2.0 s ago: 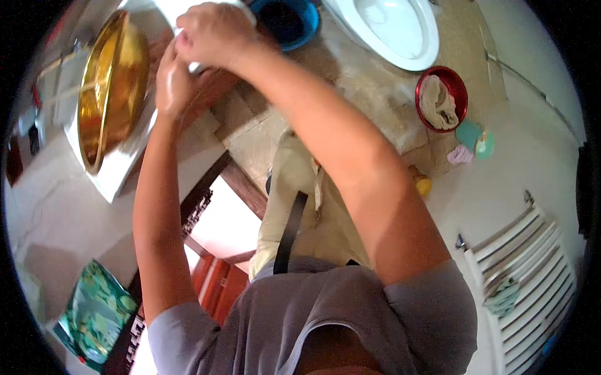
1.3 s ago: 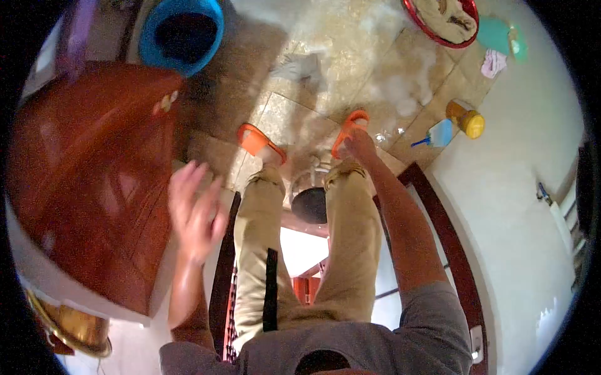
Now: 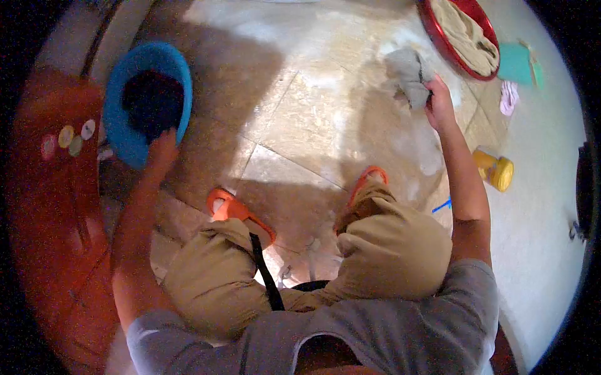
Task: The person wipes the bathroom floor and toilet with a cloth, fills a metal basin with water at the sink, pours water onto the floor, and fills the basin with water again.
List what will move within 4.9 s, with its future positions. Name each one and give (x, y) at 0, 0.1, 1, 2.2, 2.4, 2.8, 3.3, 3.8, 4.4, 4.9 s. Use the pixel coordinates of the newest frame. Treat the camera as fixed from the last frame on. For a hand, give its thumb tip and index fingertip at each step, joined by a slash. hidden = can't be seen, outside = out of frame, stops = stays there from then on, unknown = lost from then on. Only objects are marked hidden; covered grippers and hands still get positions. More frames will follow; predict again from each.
gray cleaning cloth: (408, 77) (446, 100) (372, 56) (287, 51) (240, 76) (222, 78) (293, 1) (167, 91) (243, 47) hidden
blue plastic basin: (147, 103) (147, 109) (163, 119) (140, 122) (132, 118) (131, 121) (128, 126) (131, 124) (134, 124) (137, 140)
left hand: (172, 146)/(172, 129) (173, 154)/(173, 135) (224, 144)/(219, 131) (172, 137)/(164, 111) (156, 145)/(154, 119) (154, 157)/(153, 129) (154, 157)/(152, 133) (158, 155)/(156, 129) (157, 149)/(152, 123) (159, 149)/(151, 123)
right hand: (426, 81)/(417, 68) (448, 107)/(443, 98) (323, 50)/(323, 41) (283, 92)/(276, 71) (256, 73)/(250, 72) (253, 94)/(233, 86) (319, 16)/(315, 1) (192, 109)/(180, 101) (295, 42)/(295, 37) unknown

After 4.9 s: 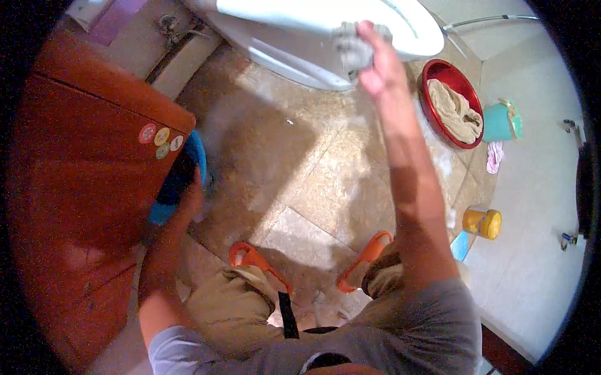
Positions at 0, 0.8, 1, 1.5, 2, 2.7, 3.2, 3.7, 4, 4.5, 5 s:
gray cleaning cloth: (355, 47) (387, 16) (372, 41) (287, 161) (355, 120) (331, 110) (250, 122) (239, 117) (218, 174) (248, 106) outside
blue plastic basin: (181, 176) (180, 178) (178, 172) (174, 166) (170, 176) (167, 172) (170, 172) (175, 172) (176, 172) (178, 187) (186, 195)
left hand: (197, 192)/(195, 166) (198, 191)/(195, 167) (195, 190)/(193, 166) (193, 191)/(193, 165) (197, 201)/(189, 175) (193, 202)/(187, 174) (195, 199)/(192, 174) (200, 202)/(194, 173) (197, 203)/(193, 174) (213, 175)/(208, 155) (204, 171)/(197, 151)
right hand: (357, 26)/(356, 23) outside (363, 45)/(372, 25) (286, 164)/(295, 151) (362, 123)/(362, 120) (321, 125)/(327, 117) (255, 116)/(250, 105) (235, 137)/(233, 119) (219, 180)/(215, 167) (246, 85)/(234, 91) outside

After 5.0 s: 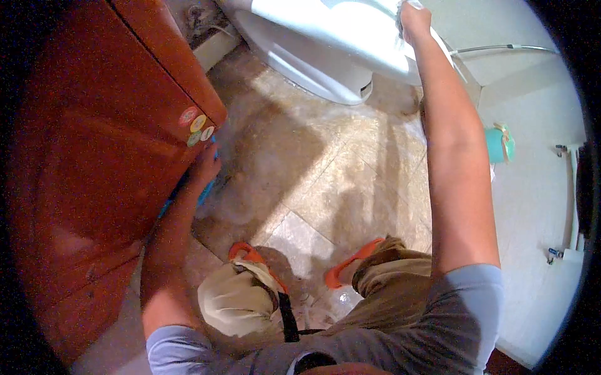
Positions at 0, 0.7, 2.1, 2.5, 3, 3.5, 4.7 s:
gray cleaning cloth: (406, 17) (305, 98) (228, 146) (233, 181) (314, 104) (237, 137) (256, 204)
blue plastic basin: (195, 183) (189, 162) (191, 170) (196, 165) (187, 161) (186, 165) (192, 166)
left hand: (217, 161)/(213, 141) (206, 188)/(203, 158) (202, 202)/(199, 172) (209, 196)/(206, 167) (205, 199)/(202, 166) (201, 203)/(200, 172) (208, 195)/(206, 169)
right hand: outside/(404, 5) (301, 101)/(304, 90) (221, 157)/(223, 146) (238, 203)/(229, 194) (310, 106)/(314, 94) (238, 152)/(236, 140) (259, 219)/(251, 215)

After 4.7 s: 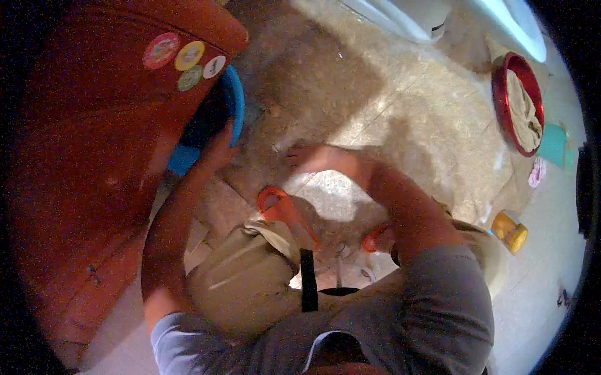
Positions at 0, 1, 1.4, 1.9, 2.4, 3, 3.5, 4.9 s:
gray cleaning cloth: (292, 156) hidden hidden (332, 52) (332, 62) (364, 48) (336, 22) hidden
blue plastic basin: (211, 117) (219, 126) (216, 127) (206, 103) (198, 95) (197, 89) (200, 91) hidden
left hand: (235, 146)/(230, 116) (240, 148)/(233, 121) (240, 152)/(234, 121) (229, 137)/(227, 106) (229, 134)/(227, 102) (224, 136)/(221, 104) (248, 172)/(241, 128) unknown

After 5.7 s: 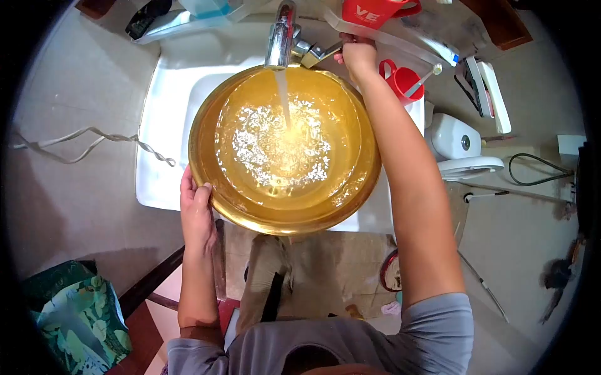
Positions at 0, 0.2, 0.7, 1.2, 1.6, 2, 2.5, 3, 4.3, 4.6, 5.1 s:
gold metal basin: (285, 148) (285, 149) (283, 148) (282, 149) (282, 150) (285, 157) (283, 178) (283, 200) (280, 207) (276, 204) (281, 202)
left hand: (206, 183)/(196, 161) (218, 183)/(203, 160) (217, 183)/(202, 159) (215, 181)/(201, 158) (219, 183)/(203, 157) (223, 200)/(203, 169) (219, 236)/(194, 199) (216, 253)/(192, 215) stops
right hand: (343, 34)/(341, 33) (332, 40)/(336, 36) (338, 50)/(348, 40) (324, 143)/(325, 120) (358, 133)/(372, 108) (369, 149)/(369, 129) (378, 177)/(386, 154) (379, 204)/(392, 179) (378, 204)/(392, 180) (350, 208)/(363, 169) (308, 180)/(314, 141)

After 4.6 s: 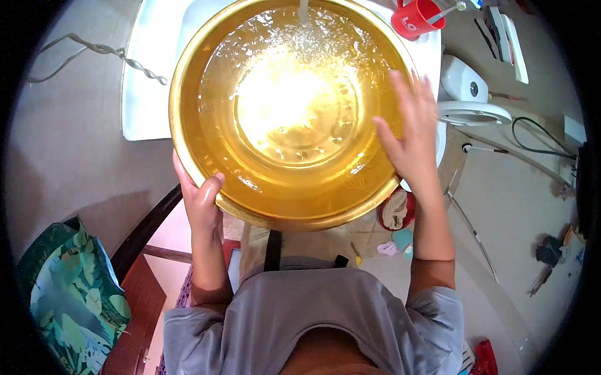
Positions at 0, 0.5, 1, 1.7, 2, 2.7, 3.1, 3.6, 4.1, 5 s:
gold metal basin: (292, 111) (297, 109) (295, 107) (296, 102) (296, 103) (299, 103) (300, 103) (303, 103) (314, 112) (305, 106)
left hand: (220, 177)/(188, 135) (218, 176)/(186, 135) (219, 176)/(186, 131) (218, 172)/(187, 127) (217, 171)/(185, 127) (218, 176)/(187, 134) (219, 179)/(186, 137) (219, 175)/(188, 134) (208, 167)/(188, 135) (219, 173)/(190, 132)
right hand: (379, 116)/(397, 73) (332, 81)/(339, 43) (293, 3)/outside (275, 105)/(257, 80) (308, 123)/(288, 93) (365, 2)/outside outside (360, 3)/outside (372, 31)/(366, 25) outside

